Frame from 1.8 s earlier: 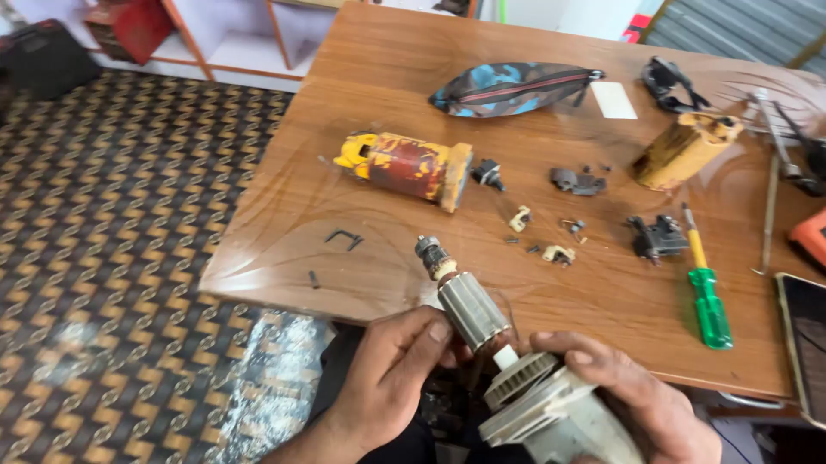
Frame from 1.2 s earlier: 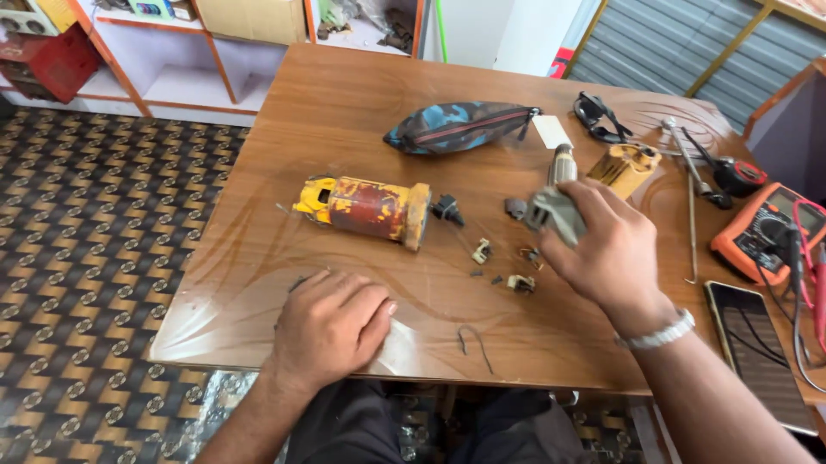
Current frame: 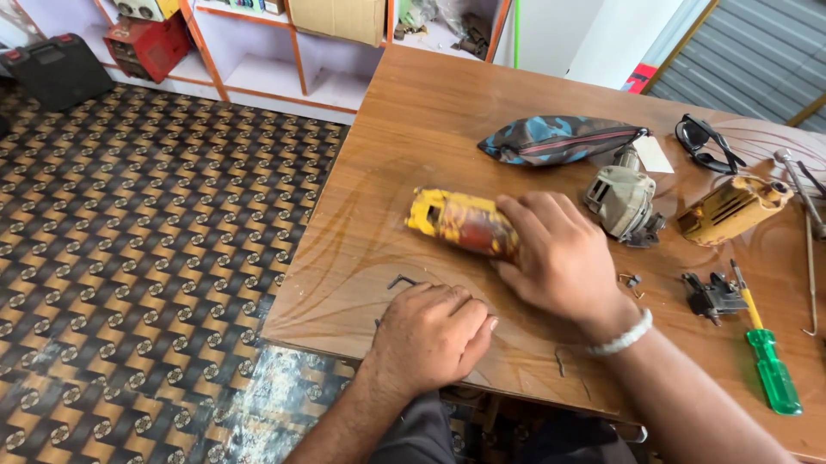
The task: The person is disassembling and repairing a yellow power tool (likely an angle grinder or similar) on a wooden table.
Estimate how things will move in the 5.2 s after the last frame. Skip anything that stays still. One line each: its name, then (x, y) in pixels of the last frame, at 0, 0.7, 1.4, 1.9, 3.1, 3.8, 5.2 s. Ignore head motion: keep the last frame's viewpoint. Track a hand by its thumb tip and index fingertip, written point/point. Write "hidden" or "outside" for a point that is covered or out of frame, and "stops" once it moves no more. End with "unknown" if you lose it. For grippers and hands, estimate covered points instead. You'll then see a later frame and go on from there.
yellow and maroon motor housing: (472, 226) (666, 353) (711, 364) (704, 355) (629, 319) (643, 333) (570, 285)
left hand: (492, 322)/(475, 323) outside/(626, 311) (700, 406)/(686, 327) (692, 391)/(666, 297) (631, 357)/(582, 264) (634, 364)/(611, 280) (539, 303)/(553, 248)
right hand: (501, 271)/(503, 201) (594, 362)/(680, 319) (619, 361)/(643, 292) (593, 350)/(626, 270) (573, 327)/(613, 266) (571, 333)/(595, 276) (630, 370)/(661, 353)

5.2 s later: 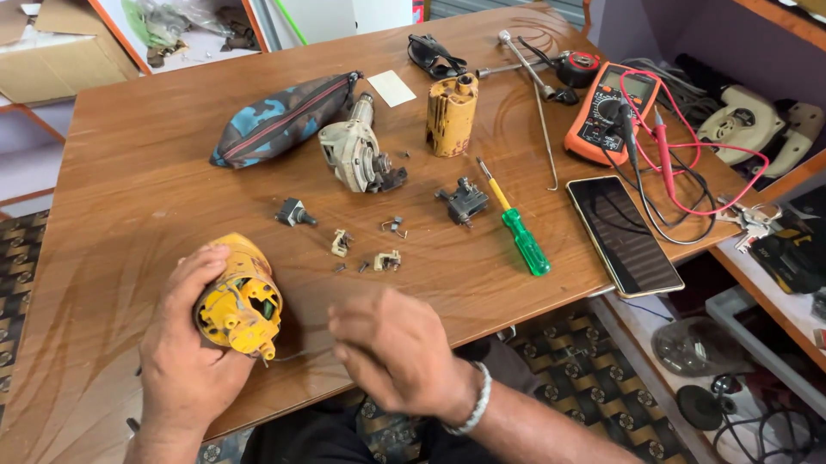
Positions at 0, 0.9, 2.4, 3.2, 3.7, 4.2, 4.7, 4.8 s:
yellow and maroon motor housing: (239, 296) (265, 278) (133, 296) stops
blue camouflage zip pouch: (284, 120) (284, 120) (334, 463) (228, 351) (267, 324) (236, 319) (203, 328) (200, 328)
left hand: (260, 316)/(215, 265) (257, 320)/(270, 265) outside/(270, 394) outside (81, 271)/(94, 243) (152, 357)/(205, 304) (127, 381)/(173, 317) (130, 382)/(175, 319)
right hand: (343, 342)/(342, 318) (432, 437)/(422, 419) outside (427, 415)/(429, 391) (319, 384)/(300, 311) (261, 322)/(266, 269) (243, 390)/(231, 348) (250, 381)/(240, 345)

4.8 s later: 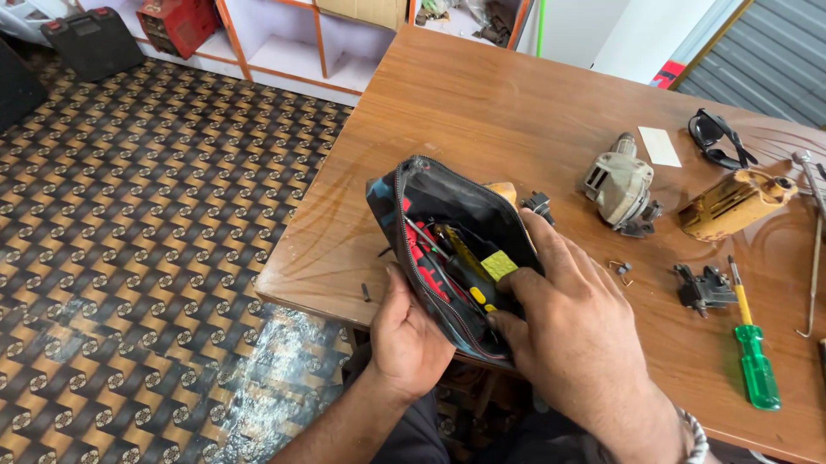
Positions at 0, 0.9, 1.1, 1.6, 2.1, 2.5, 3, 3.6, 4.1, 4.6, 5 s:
blue camouflage zip pouch: (449, 255) (403, 127) (417, 144) (418, 156) stops
black and yellow screwdriver: (474, 289) (634, 277) (630, 292) (638, 331) (624, 341) (614, 348) (580, 352) (569, 360) (587, 404) (577, 413) (744, 386)
steel screwdriver shaft: hidden (582, 221) (570, 240) (556, 322) (542, 308) (527, 294) (526, 298) (524, 294) (544, 334) (549, 366) (664, 289)
left hand: (389, 265)/(440, 238) (374, 107)/(398, 116) (403, 115)/(412, 132) (560, 305)/(560, 277) (470, 326)/(471, 331) (552, 305)/(558, 298) (548, 308)/(550, 301) (545, 311)/(553, 304) (576, 368)/(574, 376) (571, 356)/(573, 377) (492, 273)/(550, 236)
right hand: (498, 324)/(511, 292) (674, 302)/(657, 276) (669, 318)/(661, 295) (670, 339)/(674, 320) (792, 373)/(774, 368) (652, 368)/(649, 350) (615, 369)/(608, 352) (590, 386)/(595, 373) (572, 423)/(594, 396) (576, 418)/(588, 409) (694, 390)/(728, 364)

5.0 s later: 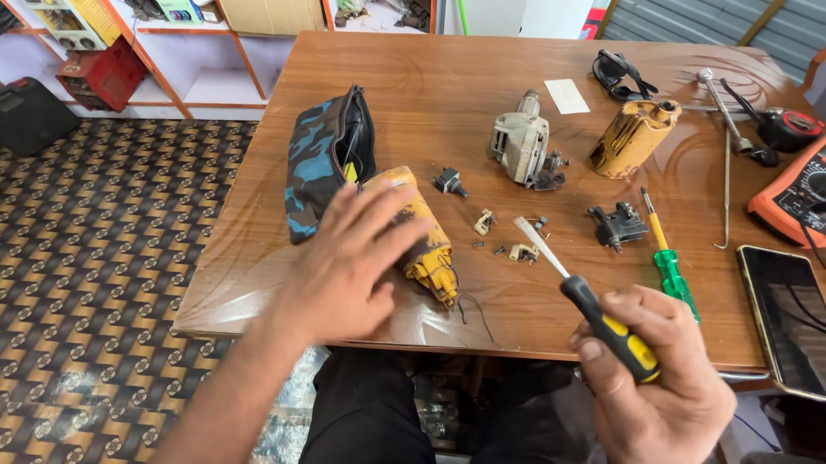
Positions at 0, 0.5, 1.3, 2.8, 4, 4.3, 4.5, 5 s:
yellow and maroon motor housing: (416, 235) (442, 242) (459, 250) (455, 260) (443, 257) (445, 258) (442, 252) (446, 257)
black and yellow screwdriver: (609, 327) (665, 304) (600, 295) (570, 287) (530, 313) (554, 285) (536, 279) (540, 297)
steel screwdriver shaft: (542, 246) (565, 273) (512, 248) (499, 253) (475, 261) (483, 249) (477, 246) (475, 254)
left hand: (386, 265)/(426, 217) (412, 271)/(460, 211) (477, 266)/(459, 204) (468, 284)/(446, 217) (467, 299)/(440, 214) (462, 298)/(437, 214) (455, 288)/(432, 209) (461, 289)/(436, 214)
right hand: (582, 340)/(607, 307) (648, 313)/(719, 292) (580, 295)/(659, 297) (586, 293)/(601, 266) (528, 327)/(524, 324) (547, 310)/(589, 239) (547, 299)/(563, 257) (536, 309)/(534, 302)

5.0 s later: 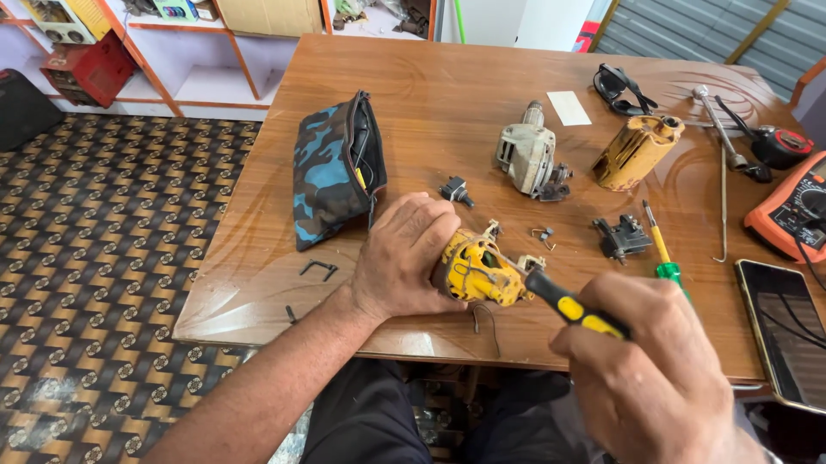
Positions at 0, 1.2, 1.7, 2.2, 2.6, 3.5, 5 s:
black and yellow screwdriver: (576, 307) (588, 302) (580, 347) (628, 290) (604, 296) (590, 289) (622, 311)
steel screwdriver shaft: (507, 262) (516, 260) (516, 277) (530, 259) stops
left hand: (476, 295)/(456, 219) (478, 296)/(463, 221) (483, 292)/(471, 226) (478, 285)/(464, 222) (476, 296)/(460, 216) stops
right hand: (569, 319)/(572, 312) (591, 324)/(636, 303) (559, 339)/(553, 288) (617, 297)/(666, 275) (589, 339)/(637, 269) (589, 299)/(611, 284) (620, 315)/(668, 306)

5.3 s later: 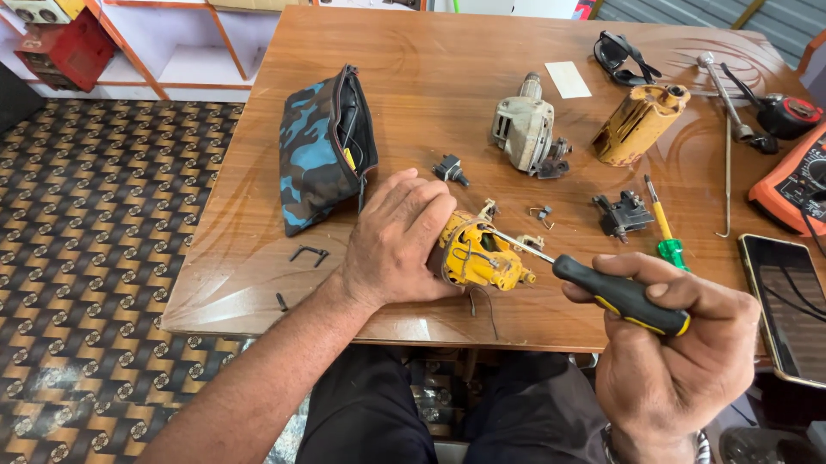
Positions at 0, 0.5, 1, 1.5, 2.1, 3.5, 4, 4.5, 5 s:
black and yellow screwdriver: (619, 294) (618, 300) (620, 303) (603, 289) (584, 277) hidden hidden hidden (583, 277)
steel screwdriver shaft: (523, 245) (522, 251) (521, 246) (510, 241) (515, 248) hidden hidden hidden (537, 231)
left hand: (467, 271)/(451, 198) (470, 271)/(452, 199) (469, 270)/(451, 197) (460, 278)/(447, 197) (458, 284)/(447, 203) (469, 267)/(467, 216) (451, 249)/(463, 214) (456, 239)/(466, 214) (467, 254)/(460, 211)
right hand: (630, 301)/(676, 291) (623, 298)/(667, 295) (629, 300)/(674, 301) (620, 302)/(668, 279) (592, 288)/(626, 260) (517, 251)/(525, 247) (506, 253)/(504, 253) (510, 256)/(505, 258) (593, 255)/(604, 253)

